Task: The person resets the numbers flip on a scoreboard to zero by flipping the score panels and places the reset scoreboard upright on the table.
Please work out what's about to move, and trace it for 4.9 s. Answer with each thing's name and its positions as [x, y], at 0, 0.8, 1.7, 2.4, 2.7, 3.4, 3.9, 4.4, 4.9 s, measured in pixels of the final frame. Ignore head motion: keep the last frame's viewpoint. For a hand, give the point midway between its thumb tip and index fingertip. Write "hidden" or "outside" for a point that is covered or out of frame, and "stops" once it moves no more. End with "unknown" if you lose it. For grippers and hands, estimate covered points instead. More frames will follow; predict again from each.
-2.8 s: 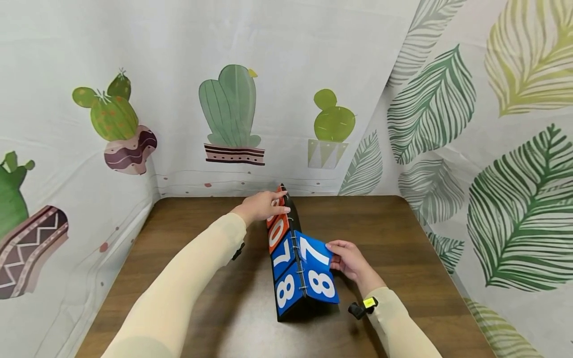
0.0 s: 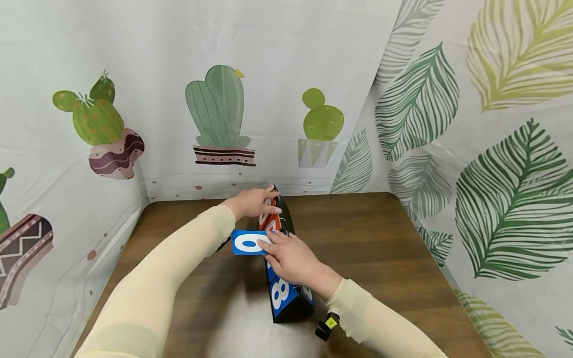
blue score card (7/6): [252, 243] [251, 252] [252, 244] [254, 247] [254, 259] [273, 264] [276, 263] [278, 257] [278, 257]
right hand: [255, 249] [257, 255] [264, 243] [265, 239] [264, 249] [272, 272] [269, 252] [290, 245] [291, 246]

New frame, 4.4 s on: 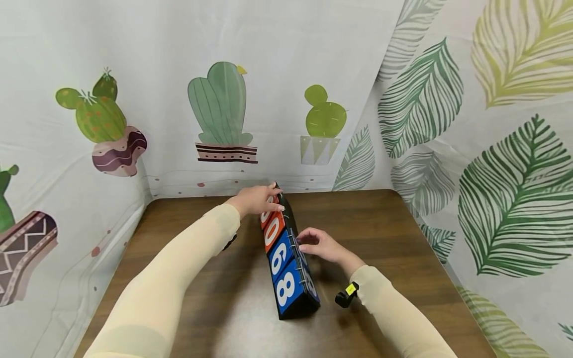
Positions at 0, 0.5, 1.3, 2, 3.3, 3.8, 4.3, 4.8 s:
blue score card (6/5): hidden hidden [308, 248] [310, 247] [308, 220] [286, 216] [264, 232] [262, 249]
right hand: [292, 243] [293, 243] [303, 244] [307, 238] [309, 216] [281, 234] [259, 241] [263, 260]

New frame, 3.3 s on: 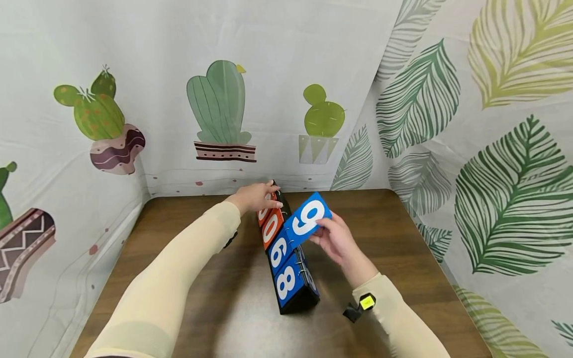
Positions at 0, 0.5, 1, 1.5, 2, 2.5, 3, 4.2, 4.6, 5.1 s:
blue score card (6/5): [306, 219] [285, 214] [263, 230] [260, 247] [267, 258] [275, 253] stops
right hand: [307, 215] [280, 232] [258, 239] [261, 258] [268, 266] [273, 268] [285, 223] [292, 241] stops

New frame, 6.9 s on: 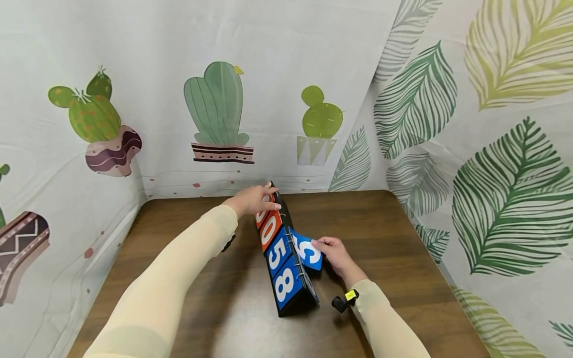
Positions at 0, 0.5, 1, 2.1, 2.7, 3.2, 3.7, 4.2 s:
blue score card (5/4): [306, 250] [313, 240] [313, 224] [261, 232] [257, 252] [260, 256] [267, 257] [275, 252]
right hand: [306, 243] [317, 228] [319, 212] [255, 234] [248, 256] [251, 265] [260, 272] [264, 276]

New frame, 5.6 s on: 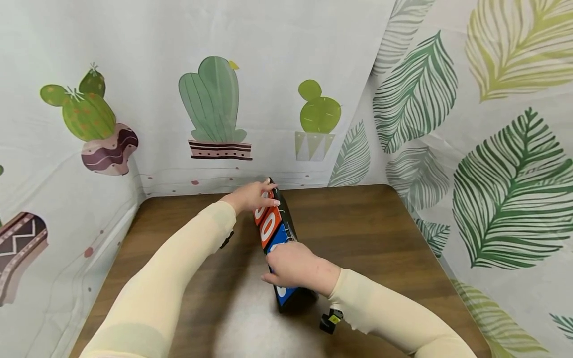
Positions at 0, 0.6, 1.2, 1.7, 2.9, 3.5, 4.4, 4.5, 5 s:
right hand: [264, 275] [265, 264] [267, 267] [286, 223] [288, 237] [293, 239] [301, 238] stops

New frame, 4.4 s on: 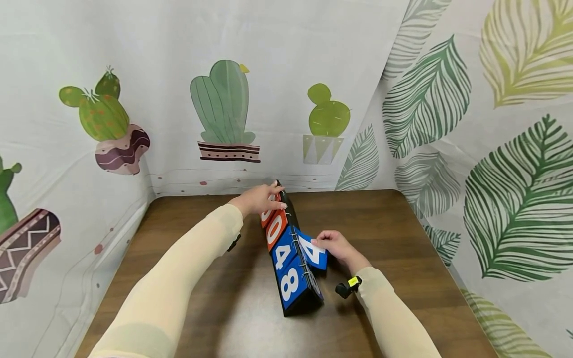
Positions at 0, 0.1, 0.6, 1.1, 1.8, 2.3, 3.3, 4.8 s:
blue score card (4/3): [312, 251] [312, 249] [311, 248] [311, 249] [319, 241] [320, 229] [297, 216] [270, 259]
right hand: [307, 241] [309, 242] [310, 240] [313, 243] [325, 229] [335, 215] [287, 219] [261, 272]

